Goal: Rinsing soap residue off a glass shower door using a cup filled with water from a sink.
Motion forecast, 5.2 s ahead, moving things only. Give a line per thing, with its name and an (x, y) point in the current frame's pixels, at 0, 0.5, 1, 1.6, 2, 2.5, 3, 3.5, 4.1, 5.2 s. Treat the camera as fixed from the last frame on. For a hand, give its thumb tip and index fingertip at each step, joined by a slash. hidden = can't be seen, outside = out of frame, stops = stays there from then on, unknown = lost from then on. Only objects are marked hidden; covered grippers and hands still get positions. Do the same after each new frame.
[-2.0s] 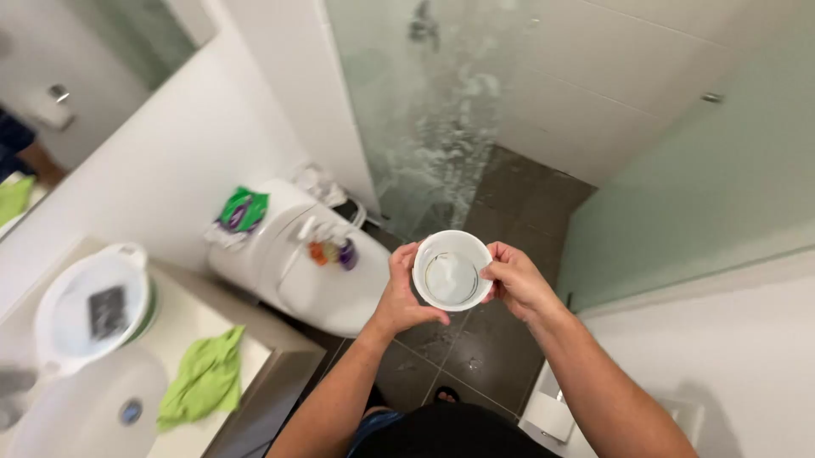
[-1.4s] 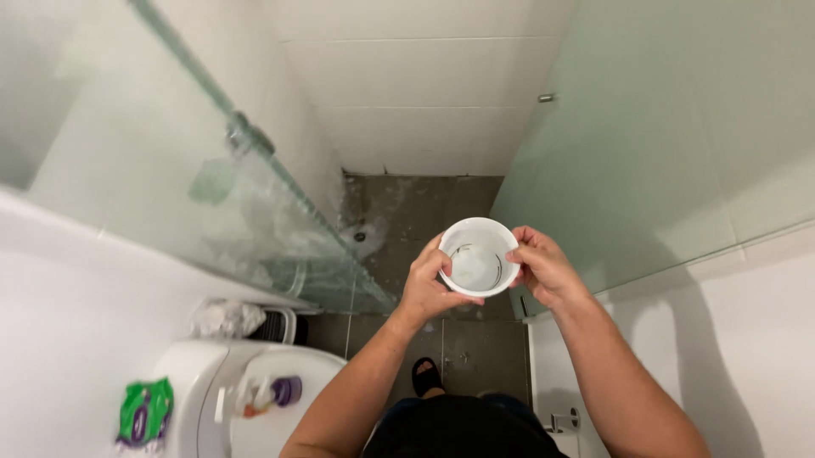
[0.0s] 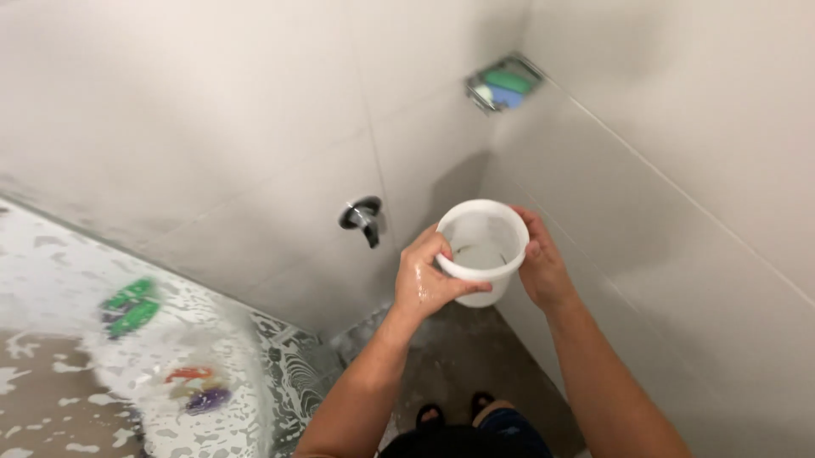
white plastic cup: (483, 251) (431, 162) (410, 156) (411, 163) (401, 154) (353, 114) (371, 95) (339, 162) (292, 197) (339, 219)
left hand: (488, 285)/(442, 264) (452, 174)/(408, 182) (430, 173)/(393, 164) (437, 182)/(416, 177) (406, 156)/(373, 155) (345, 83)/(315, 89) (365, 52)/(335, 66) (333, 123)/(307, 133) (284, 157)/(256, 163) (340, 189)/(319, 189)
right hand: (533, 247)/(509, 210) (455, 148)/(424, 130) (434, 162)/(426, 132) (438, 170)/(419, 143) (378, 70)/(357, 41) (392, 151)/(365, 167) (371, 209)/(346, 222) (377, 231)/(352, 245) (361, 247)/(334, 254) (385, 229)/(359, 235)

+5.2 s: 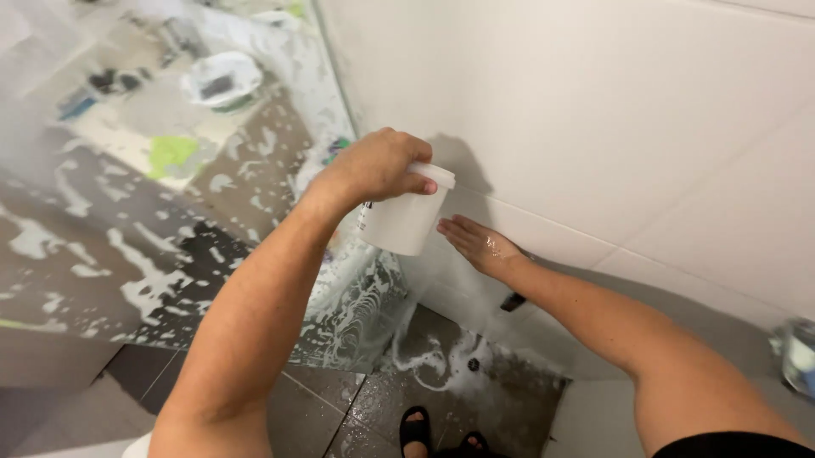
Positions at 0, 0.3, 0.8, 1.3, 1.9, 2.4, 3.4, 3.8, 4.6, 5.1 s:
white plastic cup: (406, 210) (490, 219) (619, 252) (646, 280) (684, 328) (607, 296) (454, 267) (454, 285) (365, 320) (196, 410)
left hand: (432, 189)/(421, 172) (524, 200)/(506, 180) (678, 233)/(644, 215) (713, 259)/(675, 244) (740, 306)/(699, 295) (641, 268)/(613, 260) (449, 278)/(442, 261) (448, 297)/(439, 282) (363, 345)/(352, 329) (209, 447)/(186, 438)
right hand: (472, 253)/(449, 234) (515, 258)/(503, 241) (597, 290)/(602, 303) (649, 294)/(635, 248) (685, 304)/(650, 276) (673, 321)/(653, 291) (639, 267)/(678, 296) (690, 255)/(772, 270) (398, 303)/(396, 286) (239, 424)/(243, 398)

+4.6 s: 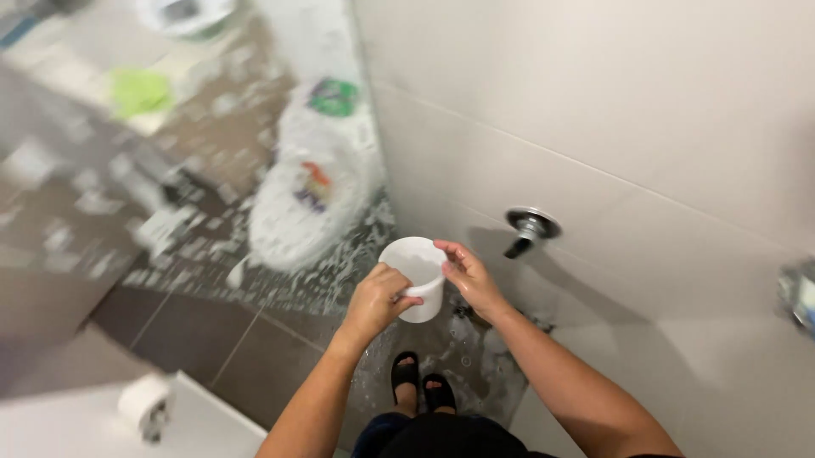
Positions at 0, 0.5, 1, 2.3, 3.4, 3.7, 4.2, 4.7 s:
white plastic cup: (414, 277) (252, 368) (120, 383) outside outside outside (3, 46) (8, 49)
left hand: (418, 303)/(406, 287) (274, 403)/(251, 396) (105, 406)/(98, 403) outside outside outside outside outside/(4, 42)
right hand: (445, 260)/(439, 243) (295, 380)/(294, 354) (152, 407)/(149, 379) outside outside outside outside outside

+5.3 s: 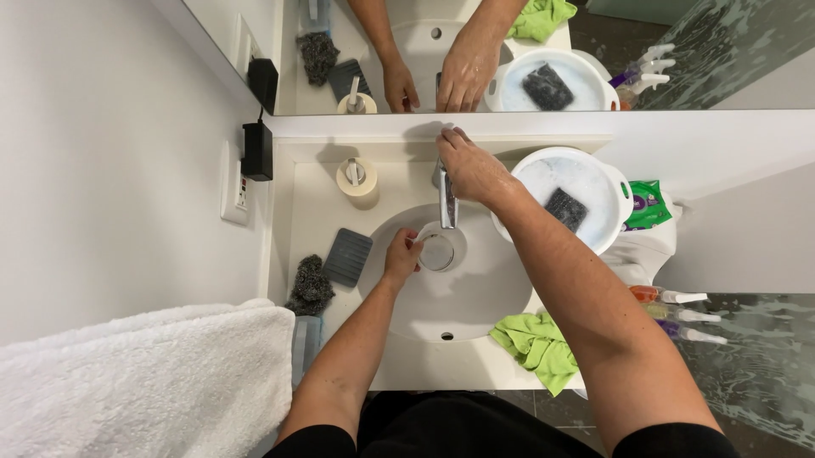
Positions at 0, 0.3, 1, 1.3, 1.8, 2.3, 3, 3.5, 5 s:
chrome sink faucet lever: (447, 165) (451, 169) (475, 155) stops
left hand: (422, 240)/(419, 237) (424, 242)/(416, 238) (447, 205)/(457, 206) (445, 195)/(457, 202) (466, 209)/(464, 214) (456, 224)/(456, 230) (464, 218)/(461, 228) (451, 219)/(447, 225) (418, 255)/(407, 235)
right hand: (463, 177)/(443, 137) (456, 202)/(451, 144) (446, 202)/(429, 209) (453, 201)/(439, 208) (467, 210)/(447, 210) (454, 220)/(438, 221) (460, 215)/(449, 221) (447, 214)/(437, 218) (462, 249)/(470, 235)

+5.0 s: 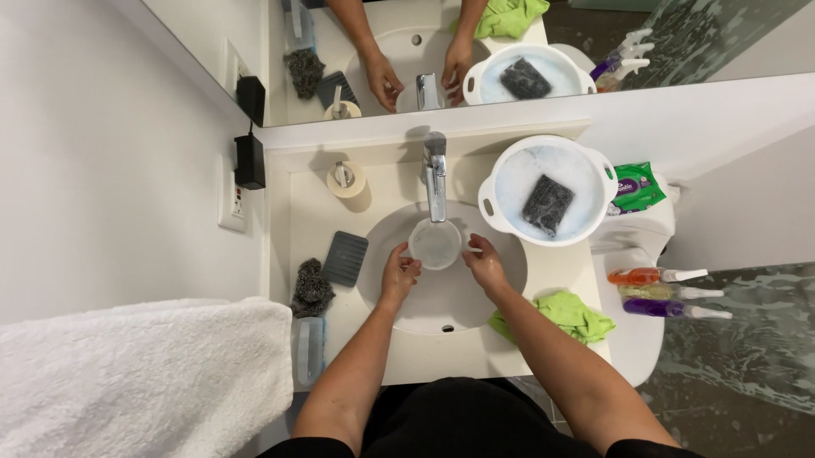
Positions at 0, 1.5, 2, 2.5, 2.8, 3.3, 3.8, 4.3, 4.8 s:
left hand: (420, 262)/(408, 242) (421, 259)/(411, 244) (421, 259)/(411, 245) (423, 256)/(411, 243) (434, 229)/(433, 225) (462, 224)/(465, 222) (452, 214)/(448, 221) (429, 211)/(435, 218) (423, 252)/(409, 236)
right hand: (464, 251)/(472, 235) (442, 167)/(435, 184) (439, 165)/(437, 184) (454, 222)/(445, 228) (427, 214)/(419, 220) (460, 213)/(440, 218) (450, 213)/(436, 215) (432, 216)/(417, 222) (461, 250)/(470, 234)

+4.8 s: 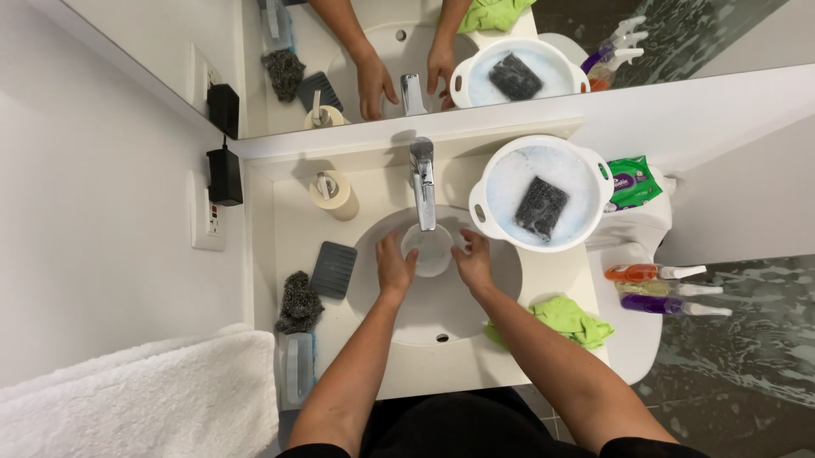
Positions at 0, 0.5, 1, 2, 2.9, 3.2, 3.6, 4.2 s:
left hand: (416, 248)/(401, 232) (413, 259)/(405, 246) (410, 257)/(406, 247) (413, 266)/(407, 254) (413, 253)/(408, 240) stops
right hand: (453, 246)/(463, 230) (448, 256)/(448, 244) (448, 256)/(449, 248) (450, 262)/(450, 257) (451, 250)/(450, 245) stops

